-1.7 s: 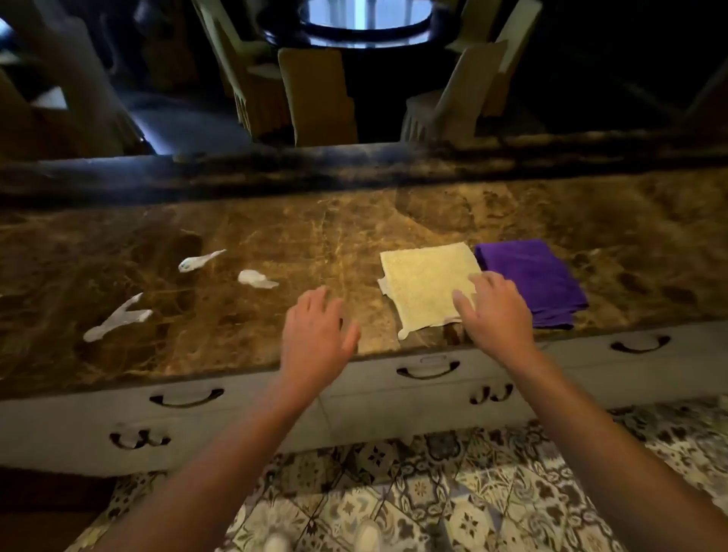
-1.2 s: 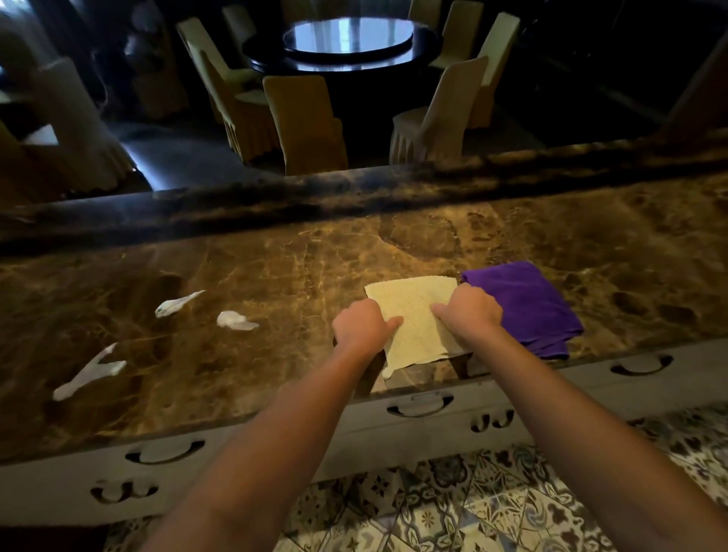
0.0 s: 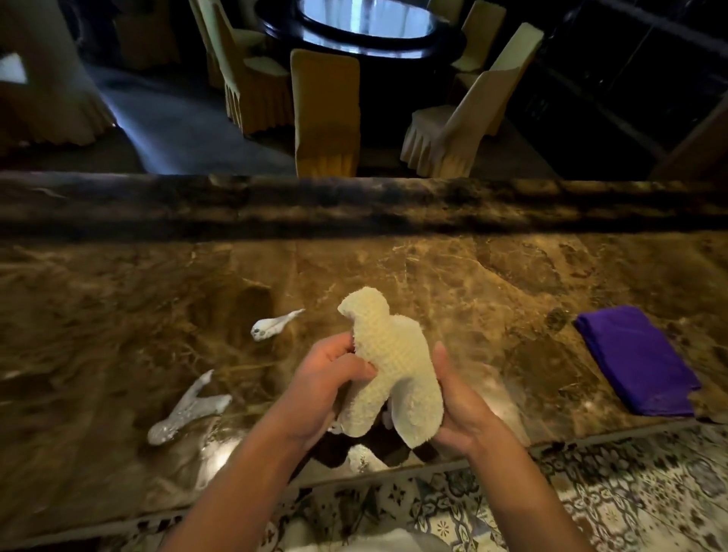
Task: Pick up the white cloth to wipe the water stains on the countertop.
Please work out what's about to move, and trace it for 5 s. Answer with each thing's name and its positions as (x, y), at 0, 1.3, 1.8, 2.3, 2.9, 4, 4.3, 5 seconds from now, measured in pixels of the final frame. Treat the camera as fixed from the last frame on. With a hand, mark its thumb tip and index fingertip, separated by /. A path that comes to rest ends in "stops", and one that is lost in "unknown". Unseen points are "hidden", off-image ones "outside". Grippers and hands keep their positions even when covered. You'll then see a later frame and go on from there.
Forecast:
pale yellowish-white cloth: (391, 366) (380, 351) (383, 307) (339, 346) (340, 261) (328, 368) (393, 367) (272, 342)
left hand: (374, 372)/(397, 355) (179, 300)/(177, 282) (182, 298)/(173, 272) (181, 299)/(173, 272) (182, 298)/(173, 271) (180, 300)/(171, 273) (165, 325)/(164, 295) (78, 379)/(45, 353)
right hand: (424, 346)/(372, 355) (348, 386)/(372, 358) (356, 305)/(376, 286) (307, 352)/(319, 324) (308, 258)/(324, 242) (309, 390)/(308, 359) (392, 365)/(395, 345) (251, 368)/(254, 342)

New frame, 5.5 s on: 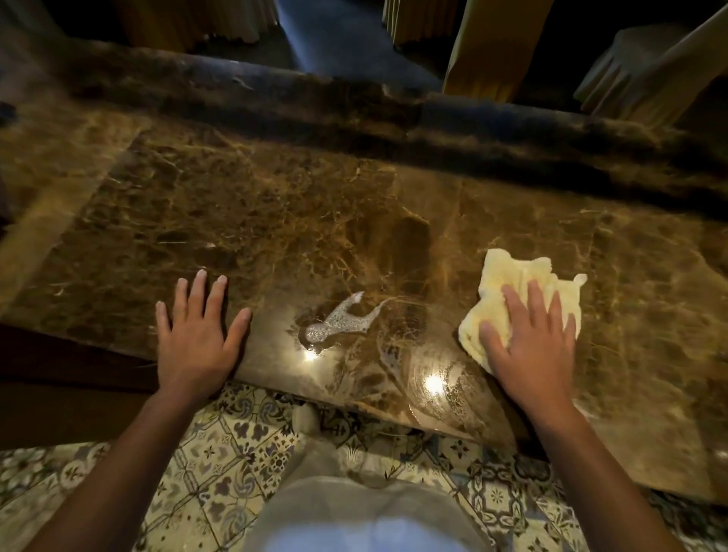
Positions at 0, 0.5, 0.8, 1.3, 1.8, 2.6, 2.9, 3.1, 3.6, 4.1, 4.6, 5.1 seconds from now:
pale yellowish-white cloth: (523, 305) (404, 280) (500, 316) (468, 364) (434, 384) (368, 248) (336, 358) (415, 289) (279, 281) (454, 244) (402, 310) (291, 316)
left hand: (243, 311)/(218, 280) (244, 310)/(216, 275) (255, 295)/(225, 259) (255, 296)/(231, 260) (208, 293)/(197, 257) stops
right hand: (488, 322)/(509, 290) (392, 304)/(387, 276) (520, 339)/(505, 310) (436, 383)/(451, 352) (432, 403)/(436, 368) (342, 255)/(353, 236) (310, 387)/(321, 348) (381, 299)/(406, 271) (267, 307)/(265, 282) (418, 244)/(445, 228) (409, 343)/(404, 310) (283, 359)/(269, 335)

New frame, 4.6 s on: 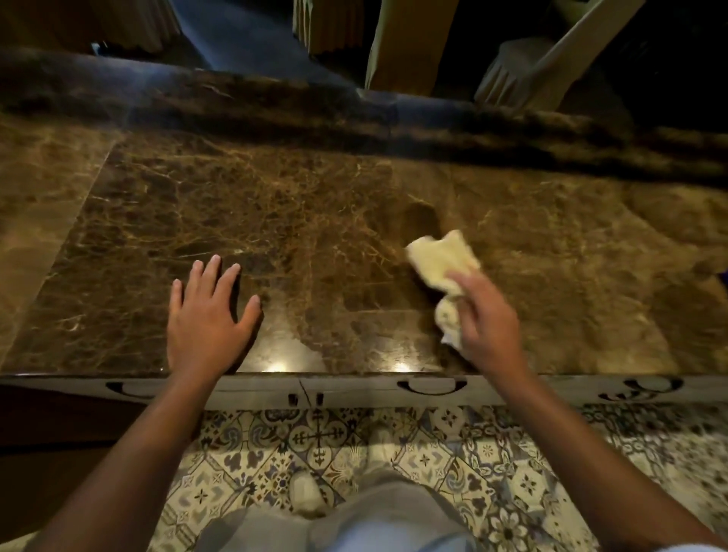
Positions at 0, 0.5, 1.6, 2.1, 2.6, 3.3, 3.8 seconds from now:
pale yellowish-white cloth: (448, 277) (348, 302) (325, 261) (540, 280) (411, 315) (310, 287) (447, 317)
left hand: (254, 295)/(230, 264) (253, 295)/(230, 263) (251, 292)/(232, 265) (248, 294)/(228, 265) (246, 298)/(229, 265) (219, 303)/(187, 272) (225, 318)/(200, 286)
right hand: (461, 303)/(450, 276) (351, 342)/(330, 323) (351, 294)/(327, 294) (556, 292)/(541, 275) (411, 357)/(391, 341) (325, 322)/(304, 321) (464, 334)/(442, 321)

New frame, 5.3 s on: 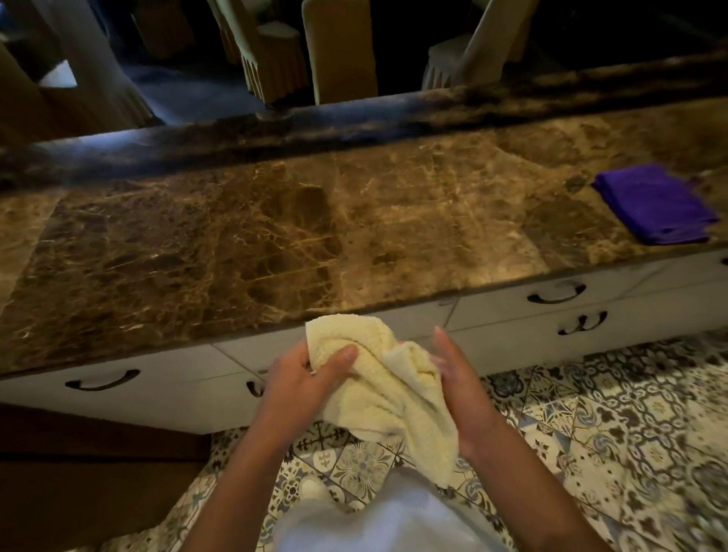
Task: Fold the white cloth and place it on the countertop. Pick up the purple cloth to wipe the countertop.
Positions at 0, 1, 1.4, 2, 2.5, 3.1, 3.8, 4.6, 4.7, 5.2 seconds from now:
pale yellowish-white cloth: (384, 389) (514, 238) (553, 192) (554, 202) (544, 211) stops
purple cloth: (654, 204) (654, 204) (654, 204) (654, 204) (654, 204) (654, 204) (645, 208) (708, 176) (723, 165) (689, 199)
left hand: (354, 346)/(351, 344) (488, 218)/(498, 222) (529, 178)/(529, 180) (520, 188)/(510, 195) (513, 193)/(486, 207) (550, 169)/(522, 175) (640, 188)/(597, 190) (711, 168)/(692, 167) (727, 154)/(708, 152) (675, 177)/(649, 189)
right hand: (420, 331)/(372, 350) (545, 232)/(537, 235) (610, 168)/(581, 201) (570, 182)/(568, 189) (564, 186)/(570, 194) (666, 150)/(663, 158) (660, 188)/(671, 187) outside/(703, 159) outside/(705, 159) (703, 172)/(676, 175)

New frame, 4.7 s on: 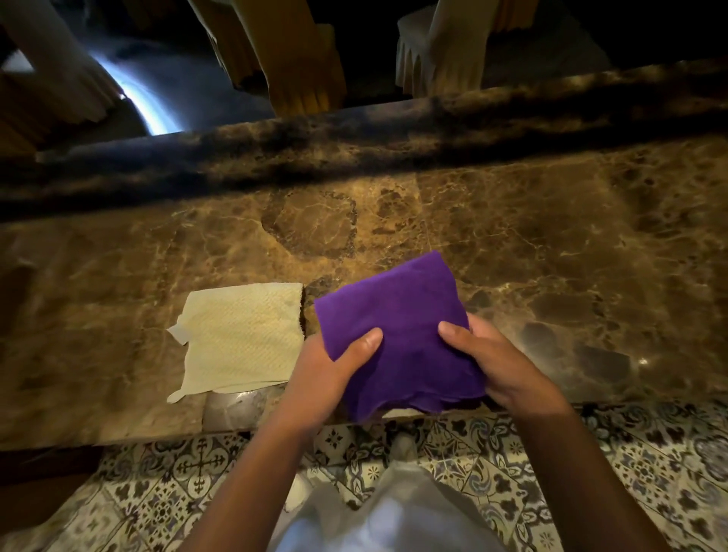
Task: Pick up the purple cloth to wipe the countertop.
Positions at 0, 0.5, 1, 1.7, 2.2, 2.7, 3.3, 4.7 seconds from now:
purple cloth: (398, 337) (232, 430) outside outside outside outside (5, 238) outside
left hand: (378, 333)/(378, 314) (183, 407)/(214, 391) outside outside outside outside outside outside
right hand: (429, 327)/(412, 308) (248, 396)/(240, 382) outside outside outside outside outside/(14, 219) outside

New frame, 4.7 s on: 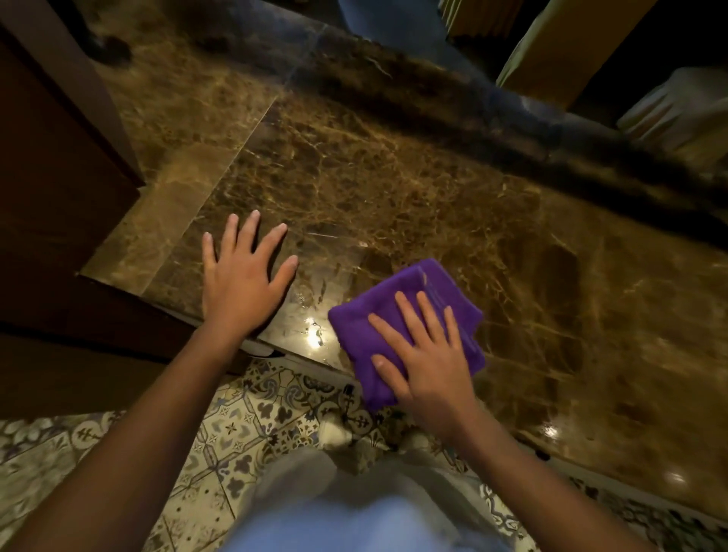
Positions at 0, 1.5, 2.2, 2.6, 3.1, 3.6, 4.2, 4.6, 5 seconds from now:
purple cloth: (407, 330) (509, 381) (637, 327) (715, 430) (643, 348) (656, 278) (505, 256) (549, 245) (441, 234)
left hand: (291, 257)/(278, 224) (346, 280)/(343, 247) (444, 314)/(428, 271) (444, 313)/(427, 270) (447, 314)/(429, 272) (448, 315)/(431, 273) (408, 322)/(400, 287) (366, 322)/(352, 281) (364, 323)/(351, 283)
right hand: (377, 355)/(376, 315) (475, 406)/(477, 361) (594, 331)/(614, 300) (669, 426)/(677, 393) (605, 356)/(614, 321) (618, 274)/(635, 254) (469, 275)/(479, 240) (501, 232)/(534, 220) (402, 248)/(419, 218)

